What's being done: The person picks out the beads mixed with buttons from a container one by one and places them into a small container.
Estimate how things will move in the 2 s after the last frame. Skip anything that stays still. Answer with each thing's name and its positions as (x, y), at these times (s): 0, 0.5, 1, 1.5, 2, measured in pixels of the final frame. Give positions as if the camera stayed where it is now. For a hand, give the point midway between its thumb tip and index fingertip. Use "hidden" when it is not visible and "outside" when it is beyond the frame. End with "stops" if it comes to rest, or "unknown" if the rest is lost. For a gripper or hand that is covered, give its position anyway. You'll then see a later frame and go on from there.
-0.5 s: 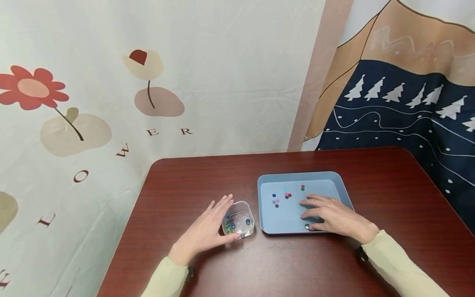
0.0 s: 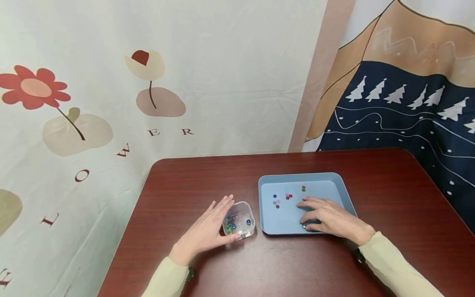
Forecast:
small dark green bead: (304, 226) (303, 223) (297, 211) (284, 207) (263, 209)
right hand: (298, 228) (298, 224) (292, 215) (278, 210) (257, 212)

